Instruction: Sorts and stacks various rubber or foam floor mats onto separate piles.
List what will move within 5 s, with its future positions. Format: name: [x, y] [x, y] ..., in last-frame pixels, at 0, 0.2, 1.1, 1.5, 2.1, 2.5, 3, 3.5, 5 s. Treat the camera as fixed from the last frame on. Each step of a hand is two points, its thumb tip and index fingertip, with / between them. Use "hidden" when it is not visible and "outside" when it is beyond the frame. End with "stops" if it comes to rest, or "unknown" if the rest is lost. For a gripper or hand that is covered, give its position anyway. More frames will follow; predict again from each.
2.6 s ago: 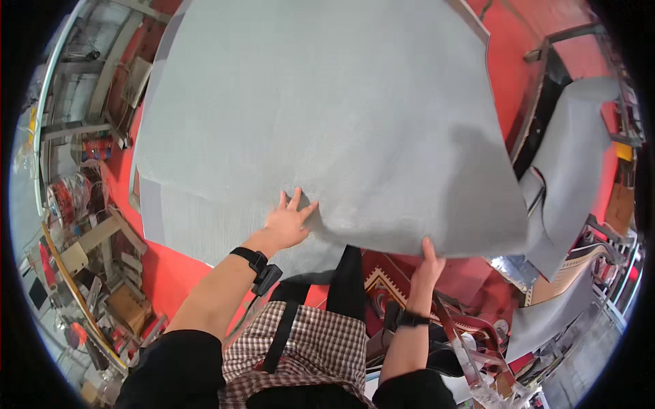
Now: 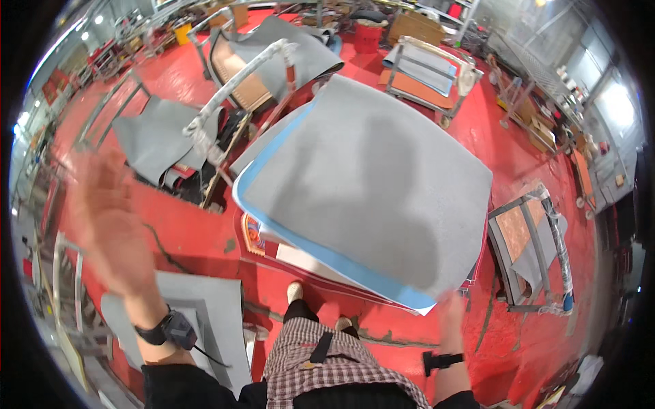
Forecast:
large gray floor mat: [370, 184] [370, 184] [390, 184] [468, 184] [472, 218] [454, 207] [456, 209] [429, 190] [408, 180]
blue floor mat: [327, 258] [327, 258] [337, 262] [400, 291] [417, 300] [417, 300] [417, 300] [417, 300] hidden
metal cart with wrapped handle, loaded with tan and gray mats: [527, 247] [527, 247] [527, 247] [527, 247] [527, 247] [559, 231] [560, 221] [556, 199] hidden
left hand: [92, 211]/[87, 159] [194, 194]/[188, 189] [226, 184]/[222, 188] [444, 208]/[429, 198] [432, 268]/[432, 251] [427, 282]/[424, 267] [457, 282]/[452, 271] [452, 256]/[442, 253] [430, 155]/[423, 165]
right hand: [454, 289]/[450, 295] [387, 306]/[380, 311] [418, 303]/[415, 304] [416, 297]/[411, 295] [543, 279]/[551, 273] [548, 258]/[555, 248] [549, 243]/[553, 238] [552, 237]/[554, 233] [456, 85]/[450, 85]

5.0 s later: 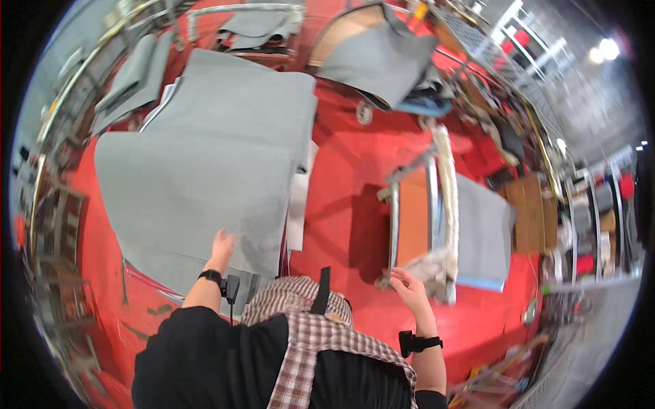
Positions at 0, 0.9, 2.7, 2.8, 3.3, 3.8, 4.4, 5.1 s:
large gray floor mat: [194, 199] [196, 200] [227, 114] stops
small gray mat with blue face: [481, 230] hidden [490, 225] [490, 219] [485, 157] hidden hidden hidden
left hand: [233, 236]/[225, 229] [227, 321]/[237, 323] [334, 175]/[330, 166] [275, 188]/[268, 182] [221, 261]/[215, 259] outside outside outside
right hand: [392, 280]/[393, 271] [232, 162]/[236, 145] [486, 241]/[483, 242] [494, 225]/[494, 224] [343, 111]/[339, 110] outside outside outside

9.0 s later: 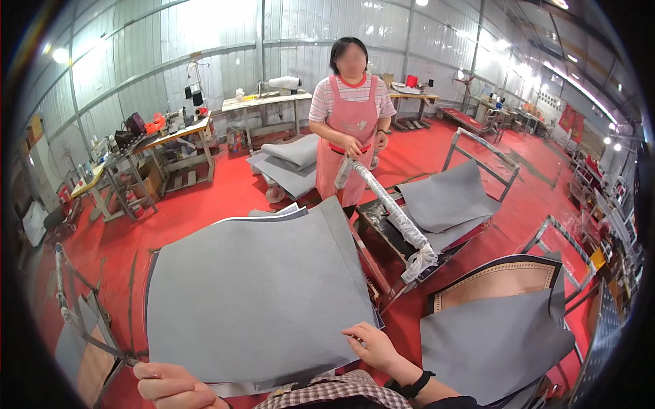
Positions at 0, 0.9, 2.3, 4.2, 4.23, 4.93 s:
left hand: [222, 407]/outside outside/[472, 340] unknown
right hand: [352, 340]/[349, 334] [346, 361]/[340, 355] [350, 365]/[345, 360] [347, 377]/[342, 371] stops

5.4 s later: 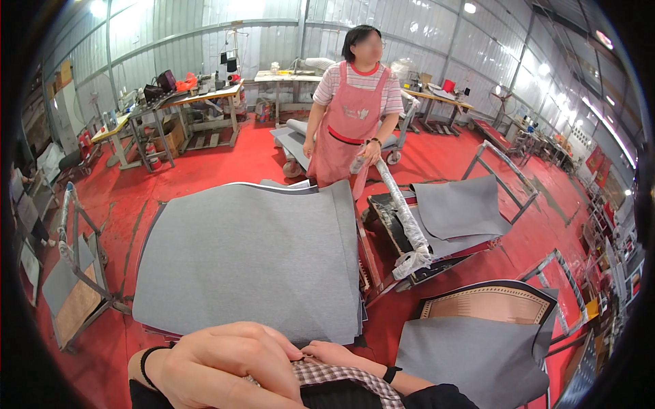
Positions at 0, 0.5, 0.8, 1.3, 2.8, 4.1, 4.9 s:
left hand: outside outside outside/[317, 401] outside [291, 408]/[317, 396] outside outside

